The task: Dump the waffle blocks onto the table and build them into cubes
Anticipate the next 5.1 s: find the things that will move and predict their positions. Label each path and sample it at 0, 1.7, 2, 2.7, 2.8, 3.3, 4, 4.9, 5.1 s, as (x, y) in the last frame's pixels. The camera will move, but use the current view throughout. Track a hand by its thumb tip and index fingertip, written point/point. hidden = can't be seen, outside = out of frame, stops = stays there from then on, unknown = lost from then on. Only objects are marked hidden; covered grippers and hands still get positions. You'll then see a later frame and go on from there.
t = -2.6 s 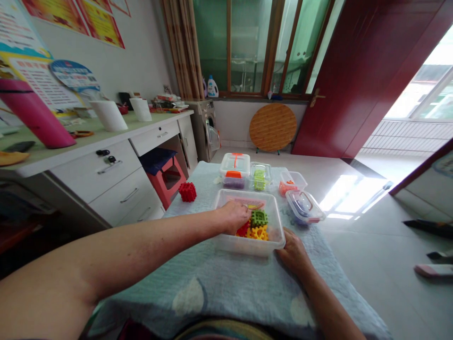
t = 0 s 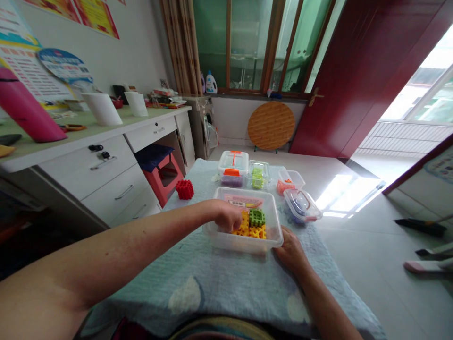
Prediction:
stack of red waffle blocks: (184, 185) (184, 185) (187, 186) (186, 183) (188, 175) (234, 219) (230, 229) (225, 230) (225, 230)
left hand: (225, 229)/(227, 237) (185, 187)/(198, 170) (180, 197)/(193, 178) (181, 189)/(189, 182) (183, 184)/(192, 178) (227, 228)/(238, 216) (222, 233)/(228, 231) (206, 179)/(212, 177) (184, 189)/(190, 177)

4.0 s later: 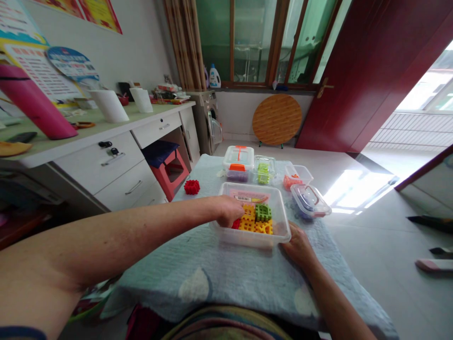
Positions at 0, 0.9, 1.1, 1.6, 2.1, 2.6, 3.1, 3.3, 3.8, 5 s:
stack of red waffle blocks: (192, 186) (192, 186) (192, 186) (194, 185) (193, 184) (217, 169) (236, 220) (235, 221) stops
left hand: (229, 227)/(234, 225) (212, 174)/(217, 172) (190, 185)/(195, 173) (188, 195)/(197, 183) (187, 193)/(194, 185) (211, 183)/(216, 174) (225, 225)/(234, 221) (223, 226)/(232, 225) (225, 225)/(235, 222) (228, 222)/(238, 230)

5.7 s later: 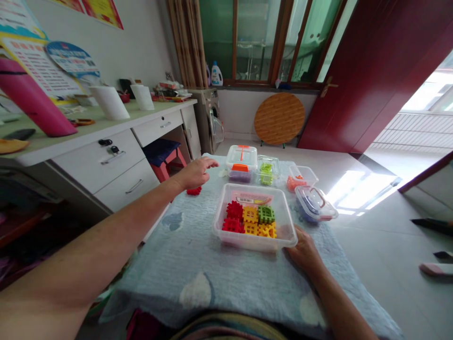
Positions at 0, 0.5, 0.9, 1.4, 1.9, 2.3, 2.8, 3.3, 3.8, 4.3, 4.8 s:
thin stack of red waffle blocks: (194, 190) (195, 186) (196, 184) (245, 204) (243, 212) (248, 210) (249, 209) (246, 210) (246, 209) (244, 207) (243, 207)
right hand: (284, 238)/(282, 241) (282, 236)/(279, 239) (283, 237)/(282, 241) (285, 239)/(282, 242) (285, 238)/(283, 242) (285, 239)/(282, 242) (286, 238)/(284, 242) (285, 240)/(280, 238) (283, 241)/(275, 235) (279, 241)/(271, 222) (279, 242)/(272, 225)

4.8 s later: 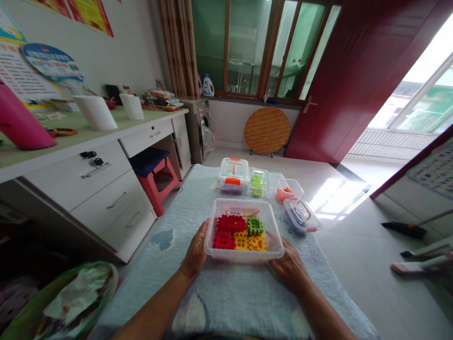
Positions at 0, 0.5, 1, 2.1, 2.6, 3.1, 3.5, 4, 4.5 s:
large clear plastic box: (243, 230) (242, 232) (244, 231) (218, 235) (205, 221) (204, 218) (229, 225) (230, 221) (184, 205)
stack of red waffle blocks: (224, 240) (223, 239) (223, 239) (225, 230) (216, 221) hidden hidden hidden hidden
thin stack of red waffle blocks: (237, 223) (236, 223) (236, 223) (204, 222) (202, 209) hidden hidden hidden (243, 214)
yellow waffle blocks: (248, 242) (246, 241) (247, 241) (206, 240) (194, 226) (187, 213) (233, 242) (241, 258) (242, 249)
green waffle blocks: (255, 227) (254, 226) (255, 226) (226, 244) (211, 236) (214, 240) (217, 243) (222, 241) (222, 247)
left hand: (216, 231)/(218, 215) (210, 230)/(216, 218) (210, 251)/(210, 227) unknown
right hand: (271, 256)/(264, 239) (268, 255)/(265, 247) (281, 210)/(265, 207) (246, 241)/(235, 234) (223, 243)/(224, 230) (241, 232)/(242, 225) (246, 229)/(253, 214) (247, 231)/(249, 216) (249, 232)/(251, 217)

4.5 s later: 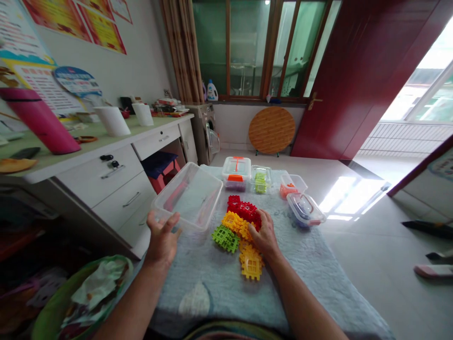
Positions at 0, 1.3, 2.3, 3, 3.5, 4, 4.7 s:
large clear plastic box: (188, 197) hidden (205, 162) stops
clear box with orange latches: (236, 180) (236, 180) (236, 180) (236, 180) (237, 176) (238, 184) (239, 206)
clear lid with orange handle: (237, 166) (237, 166) (237, 166) (237, 166) (237, 165) (238, 175) (239, 197)
right hand: (251, 225)/(253, 211) (253, 226)/(253, 214) (257, 214)/(256, 211) (258, 214)/(256, 210) (258, 214)/(257, 210) (259, 213)/(257, 209) (266, 202)/(262, 202)

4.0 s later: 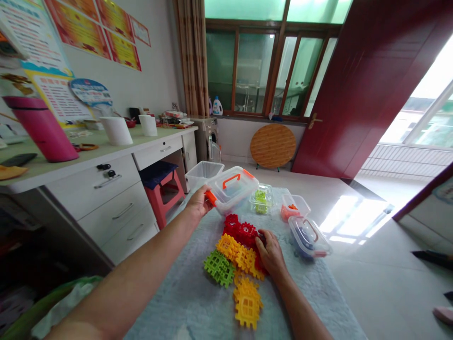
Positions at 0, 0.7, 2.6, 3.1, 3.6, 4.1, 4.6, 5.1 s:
clear box with orange latches: (237, 210) (237, 237) (231, 222) (229, 218) (221, 214) (219, 201) (200, 210) (213, 225)
clear lid with orange handle: (237, 194) (237, 221) (269, 208) (280, 224) (279, 226) (277, 226) (264, 217) (217, 214)
purple waffle blocks: hidden hidden (215, 223) (215, 223) (214, 240) (213, 259) stops
blue waffle blocks: hidden hidden (218, 225) (226, 226) (228, 241) (230, 261) stops
right hand: (258, 238)/(256, 233) (266, 228)/(262, 227) (275, 212)/(272, 216) (280, 234)/(279, 232) (277, 236)/(276, 232) (278, 236)/(275, 235) (276, 228)/(272, 225) (230, 213)/(224, 213)

